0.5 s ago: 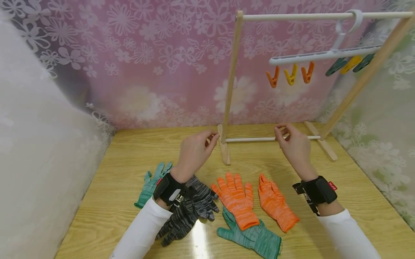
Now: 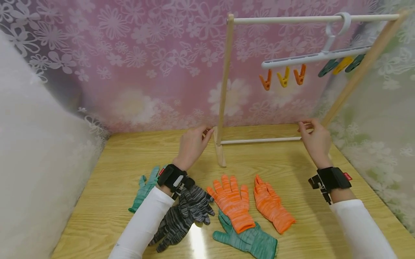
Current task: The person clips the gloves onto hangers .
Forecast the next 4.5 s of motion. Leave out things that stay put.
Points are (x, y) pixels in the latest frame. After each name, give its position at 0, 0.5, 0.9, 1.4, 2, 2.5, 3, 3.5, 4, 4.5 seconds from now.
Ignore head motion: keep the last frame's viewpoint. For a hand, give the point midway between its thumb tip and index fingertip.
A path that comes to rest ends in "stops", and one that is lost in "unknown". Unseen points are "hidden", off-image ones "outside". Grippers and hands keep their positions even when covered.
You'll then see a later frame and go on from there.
wooden rack with white rails: (267, 140) (267, 140) (267, 140) (267, 138) (267, 138) (265, 139) (260, 141) (255, 142) (250, 144) (243, 145)
pale blue hanger with colored clips: (324, 56) (324, 56) (324, 56) (324, 56) (324, 56) (321, 57) (314, 59) (306, 59) (296, 59) (288, 61)
left hand: (216, 130) (219, 120) (222, 113) (226, 109) (225, 111) (222, 112) (216, 113) (208, 115) (200, 117) (193, 117)
right hand: (303, 122) (329, 118) (343, 111) (336, 108) (334, 110) (331, 112) (327, 114) (321, 115) (315, 116) (308, 116)

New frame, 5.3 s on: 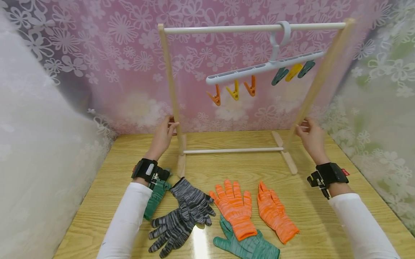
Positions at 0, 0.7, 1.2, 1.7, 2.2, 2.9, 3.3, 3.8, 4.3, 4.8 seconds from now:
wooden rack with white rails: (233, 150) (223, 151) (218, 151) (215, 151) (214, 152) (214, 153) stops
pale blue hanger with colored clips: (272, 65) (257, 64) (249, 67) (246, 66) stops
left hand: (182, 120) (170, 121) (164, 122) (161, 122) (159, 122) (159, 123) stops
right hand: (300, 121) (288, 120) (282, 120) (280, 121) (279, 122) (279, 122) (280, 123) (280, 123) (280, 122) (286, 119)

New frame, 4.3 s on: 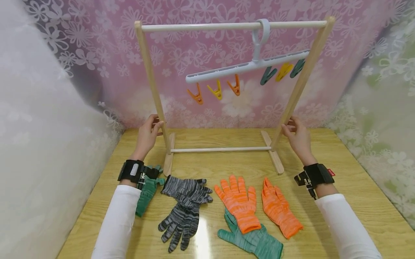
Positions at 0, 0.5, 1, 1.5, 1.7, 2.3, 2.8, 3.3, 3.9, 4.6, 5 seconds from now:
green knit glove: (147, 193) (147, 193) (147, 193) (147, 193) (147, 193) (147, 193) (147, 193) (147, 193) (144, 190) (141, 186) (139, 181)
left hand: (167, 120) (166, 121) (157, 122) (158, 128) (160, 131) (158, 139) (156, 154) (140, 182) (136, 200) (143, 201) (140, 188)
right hand: (287, 120) (293, 117) (272, 108) (226, 103) (213, 103) (196, 90) (191, 89) (191, 91) (194, 90) (193, 95) (194, 96)

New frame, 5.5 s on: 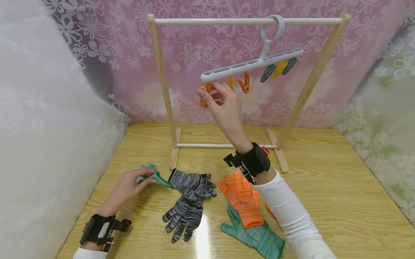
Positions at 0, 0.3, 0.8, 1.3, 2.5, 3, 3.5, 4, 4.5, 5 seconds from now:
green knit glove: (152, 176) (158, 169) (159, 167) (166, 172) (185, 154) (193, 150) (195, 142) (198, 132) (199, 128) (200, 127)
left hand: (159, 177) (160, 167) (162, 159) (170, 161) (189, 142) (196, 136) (198, 124) (198, 113) (199, 109) (198, 106)

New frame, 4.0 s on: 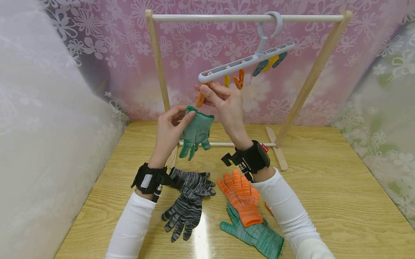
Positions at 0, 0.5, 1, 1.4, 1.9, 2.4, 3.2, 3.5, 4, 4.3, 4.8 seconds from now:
green knit glove: (197, 130) (198, 127) (199, 126) (197, 124) (198, 122) stops
left hand: (197, 111) (198, 107) (197, 105) (196, 103) (197, 101) (199, 99) (199, 97) (199, 98) (200, 98) (198, 99) (195, 97)
right hand: (204, 84) (204, 84) (205, 84) (204, 83) (205, 83) (205, 83) (204, 86) (204, 88) (204, 89) (206, 90) (216, 90)

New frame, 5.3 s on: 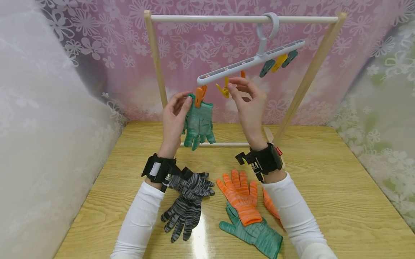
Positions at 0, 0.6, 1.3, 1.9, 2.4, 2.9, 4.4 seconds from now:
left hand: (194, 97) (191, 96) (187, 104) (181, 121) (181, 140) (180, 159) (178, 168)
right hand: (232, 83) (226, 85) (223, 84) (223, 84) (222, 83) stops

